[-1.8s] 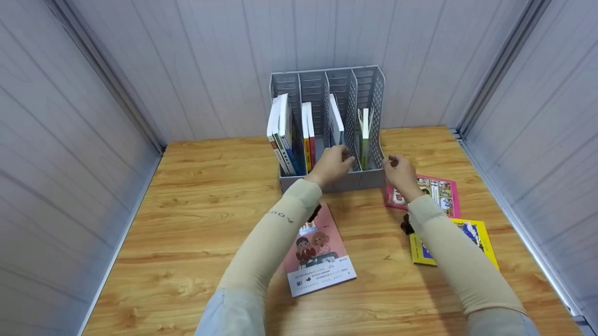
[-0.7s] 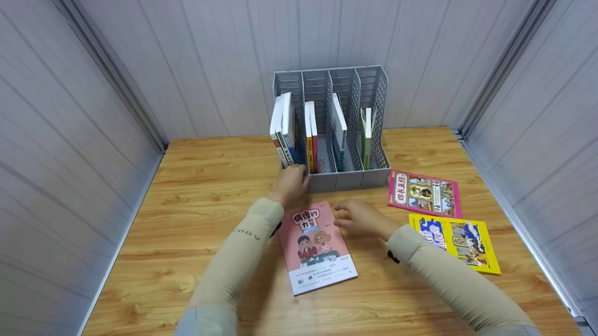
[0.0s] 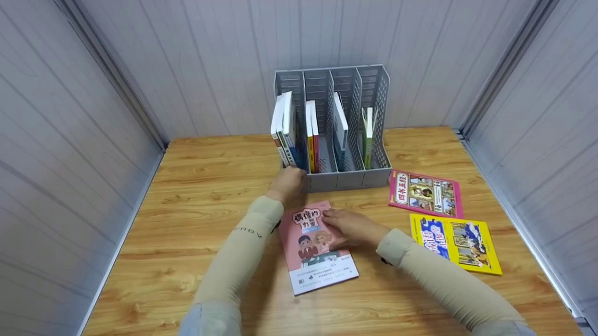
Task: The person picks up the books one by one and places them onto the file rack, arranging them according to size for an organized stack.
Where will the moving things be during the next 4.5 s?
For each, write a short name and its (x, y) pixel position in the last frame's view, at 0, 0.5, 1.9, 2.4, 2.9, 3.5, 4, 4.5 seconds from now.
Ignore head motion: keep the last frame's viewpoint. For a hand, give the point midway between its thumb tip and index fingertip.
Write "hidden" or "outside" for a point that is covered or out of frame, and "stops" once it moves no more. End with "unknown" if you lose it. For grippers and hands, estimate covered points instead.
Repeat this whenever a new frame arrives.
light pink book with two cartoon children: (319, 246) (325, 245) (325, 247) (333, 237) (339, 222) (343, 208) (347, 196) (342, 154)
left hand: (302, 176) (301, 178) (303, 178) (303, 177) (318, 170) (327, 188) (326, 179) (317, 150)
right hand: (322, 231) (334, 231) (334, 219) (343, 206) (351, 189) (355, 180) (364, 166) (390, 137)

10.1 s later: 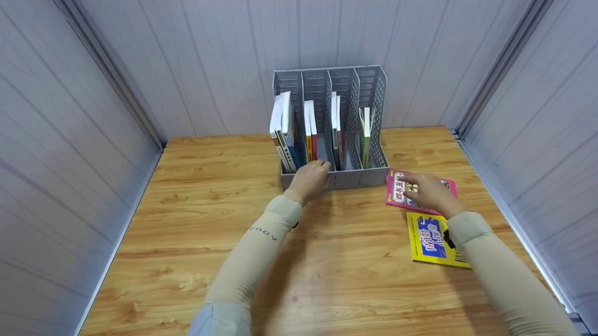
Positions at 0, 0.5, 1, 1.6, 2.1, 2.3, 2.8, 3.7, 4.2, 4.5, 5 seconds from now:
yellow book: (451, 241) (451, 241) (451, 241) (446, 238) (433, 225) (432, 225) (433, 226) (428, 196) (420, 183) (414, 167) (409, 158)
left hand: (326, 171) (322, 174) (321, 174) (322, 176) (322, 178) (321, 178) (321, 177) (322, 175) (328, 174) (342, 163) (362, 147)
right hand: (398, 184) (410, 206) (411, 231) (407, 230) (400, 215) (404, 220) (411, 224) (423, 197) (421, 177) (416, 167) (399, 161)

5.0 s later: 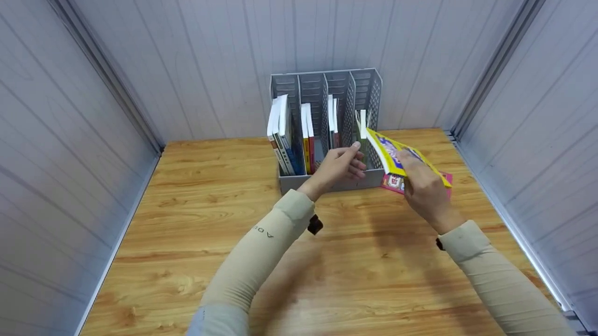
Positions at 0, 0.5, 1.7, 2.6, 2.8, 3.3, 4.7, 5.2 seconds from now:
yellow book: (405, 159) (386, 162) (365, 130) (368, 138) (369, 140) (362, 136) (367, 134) (365, 140)
left hand: (358, 149) (359, 146) (355, 115) (363, 130) (363, 131) (360, 129) (365, 140) (348, 154)
right hand: (395, 162) (374, 169) (392, 155) (382, 162) (380, 163) (381, 162) (381, 163) (400, 168)

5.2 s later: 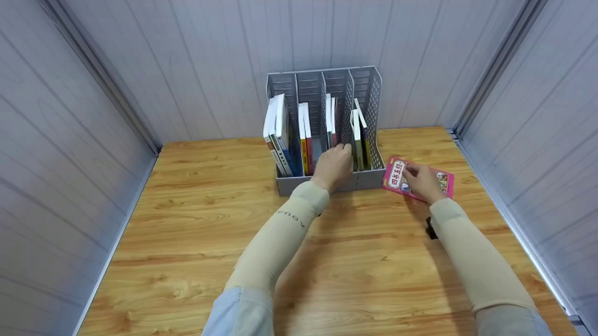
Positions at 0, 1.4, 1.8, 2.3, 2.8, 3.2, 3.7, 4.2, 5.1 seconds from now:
magenta illustrated book: (419, 181) (420, 202) (420, 204) (419, 208) (421, 209) (424, 197) (432, 178) (427, 157) (396, 173)
left hand: (346, 154) (325, 176) (324, 177) (324, 177) (323, 177) (323, 177) (323, 177) (326, 181) (348, 159)
right hand: (400, 168) (418, 216) (428, 199) (429, 209) (435, 204) (438, 189) (444, 168) (444, 159) (412, 170)

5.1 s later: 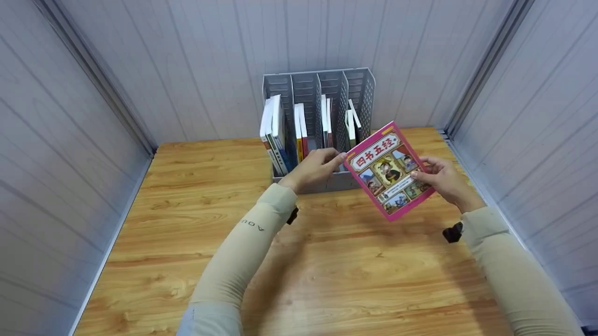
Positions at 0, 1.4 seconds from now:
magenta illustrated book: (390, 171) (354, 146)
left hand: (343, 158) (337, 131)
right hand: (405, 168) (397, 141)

